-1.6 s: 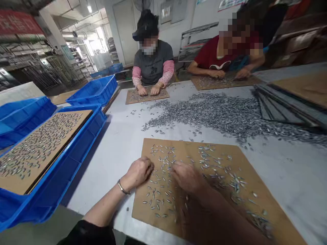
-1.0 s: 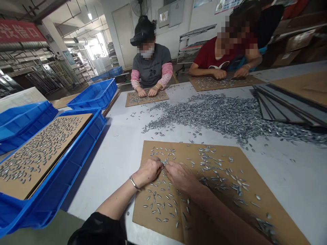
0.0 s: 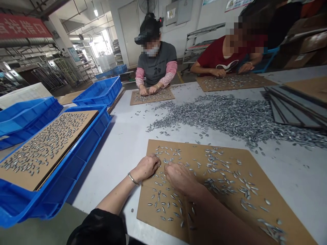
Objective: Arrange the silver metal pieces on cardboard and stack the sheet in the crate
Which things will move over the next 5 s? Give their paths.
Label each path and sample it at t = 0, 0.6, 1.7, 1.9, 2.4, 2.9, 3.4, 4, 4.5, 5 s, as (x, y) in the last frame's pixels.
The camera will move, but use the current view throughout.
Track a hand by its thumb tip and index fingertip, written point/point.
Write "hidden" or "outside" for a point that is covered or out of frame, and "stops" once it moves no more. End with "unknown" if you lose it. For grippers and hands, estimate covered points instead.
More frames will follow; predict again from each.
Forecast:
small silver metal pieces: (163, 171) (168, 171) (173, 170) (174, 171) (174, 171) (174, 172) (173, 175) (190, 191) (190, 192) (189, 187)
left hand: (157, 164)/(159, 168) (154, 164)/(156, 168) (158, 161)/(160, 167) (160, 162)/(160, 166) (159, 166)/(160, 170) (164, 166)/(165, 172) (163, 170)/(164, 175) (181, 186)/(180, 191) (174, 185)/(175, 189) (171, 176)/(171, 183)
right hand: (168, 171)/(168, 176) (181, 170)/(181, 175) (190, 168)/(191, 175) (196, 174)/(198, 183) (189, 174)/(190, 181) (187, 178)/(187, 184) (183, 175)/(185, 181) (206, 201)/(208, 210) (207, 204)/(207, 211) (209, 190)/(208, 198)

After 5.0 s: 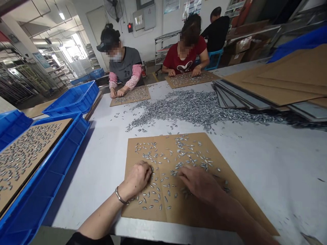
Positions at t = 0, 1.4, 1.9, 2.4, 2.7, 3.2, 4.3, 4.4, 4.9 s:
small silver metal pieces: (165, 176) (173, 177) (163, 183) (166, 184) (162, 183) (155, 181) (152, 161) (154, 161) (154, 164)
left hand: (149, 170)/(150, 176) (164, 173)/(164, 178) (136, 183)/(138, 186) (147, 191)/(149, 194) (137, 187)/(140, 189) (134, 189)/(137, 191) (145, 159)/(146, 163) (148, 159)/(147, 163) (148, 158)/(148, 161)
right hand: (181, 174)/(181, 181) (185, 183)/(184, 190) (193, 194)/(190, 198) (189, 194)/(189, 200) (187, 189)/(189, 196) (170, 188)/(172, 196) (160, 159)/(161, 163) (162, 158)/(164, 164) (165, 166)/(167, 173)

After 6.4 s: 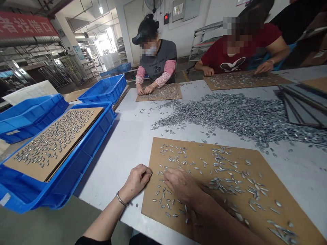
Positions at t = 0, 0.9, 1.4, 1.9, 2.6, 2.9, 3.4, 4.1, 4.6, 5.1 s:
small silver metal pieces: (162, 174) (162, 177) (170, 170) (167, 165) (159, 178) (161, 176) (171, 167) (168, 166) (168, 166) (163, 165)
left hand: (147, 174)/(150, 177) (155, 181)/(158, 186) (154, 173)/(157, 177) (163, 153)/(165, 157) (148, 176)/(151, 181) (154, 176)/(155, 182) (153, 163)/(154, 168) (157, 150)/(158, 153) (154, 162)/(155, 166) (152, 164)/(154, 167)
right hand: (167, 178)/(168, 185) (165, 174)/(166, 181) (179, 164)/(181, 170) (174, 157)/(172, 162) (159, 165)/(160, 170) (163, 161)/(164, 166) (183, 161)/(184, 167) (175, 158)/(177, 162) (174, 159)/(177, 163) (166, 160)/(169, 166)

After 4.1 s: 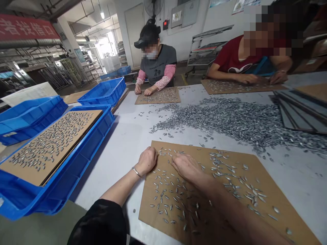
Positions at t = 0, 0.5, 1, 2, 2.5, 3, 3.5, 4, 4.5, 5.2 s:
left hand: (155, 153)/(156, 156) (152, 166)/(153, 170) (150, 167)/(152, 171) (148, 162)/(150, 167) (148, 162)/(150, 166) (148, 162)/(150, 166) (148, 161)/(150, 166) (148, 161)/(150, 166) (148, 162)/(150, 166) (158, 153)/(159, 156)
right hand: (173, 161)/(175, 165) (173, 162)/(176, 166) (164, 164)/(167, 170) (173, 166)/(174, 171) (168, 168)/(171, 175) unknown

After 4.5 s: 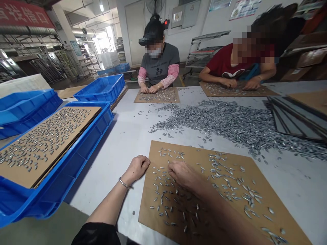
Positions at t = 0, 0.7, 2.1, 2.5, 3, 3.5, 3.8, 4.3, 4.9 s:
small silver metal pieces: (166, 172) (166, 167) (155, 185) (153, 187) (166, 170) (163, 167) (164, 168) (162, 168) (169, 169)
left hand: (147, 162)/(150, 167) (158, 154)/(159, 156) (147, 196)/(149, 197) (146, 189)/(145, 191) (152, 154)/(153, 156) (162, 151)/(159, 148) (158, 156)/(157, 159) (153, 159)/(155, 162) (152, 161)/(155, 164)
right hand: (171, 170)/(173, 177) (173, 162)/(173, 166) (158, 174)/(158, 178) (155, 175)/(153, 179) (177, 162)/(179, 166) (172, 161)/(172, 164) (173, 166)/(173, 171) (171, 166)/(170, 170) (182, 162)/(185, 169)

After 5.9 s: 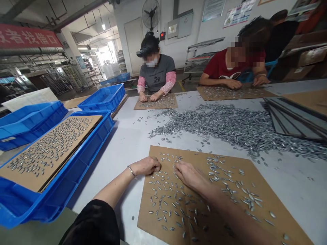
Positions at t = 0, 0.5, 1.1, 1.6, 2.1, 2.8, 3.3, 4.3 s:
left hand: (153, 169)/(156, 174) (155, 166)/(158, 170) (160, 161)/(163, 164) (159, 160)/(163, 163) (158, 159)/(161, 162) (164, 157)/(161, 154) (164, 157)/(161, 155) (157, 153)/(159, 155)
right hand: (177, 171)/(178, 175) (177, 174)/(176, 178) (180, 173)/(181, 179) (174, 174)/(177, 179) (176, 176)/(177, 180) (181, 176)/(182, 182) (179, 169)/(180, 173) (177, 162)/(174, 163)

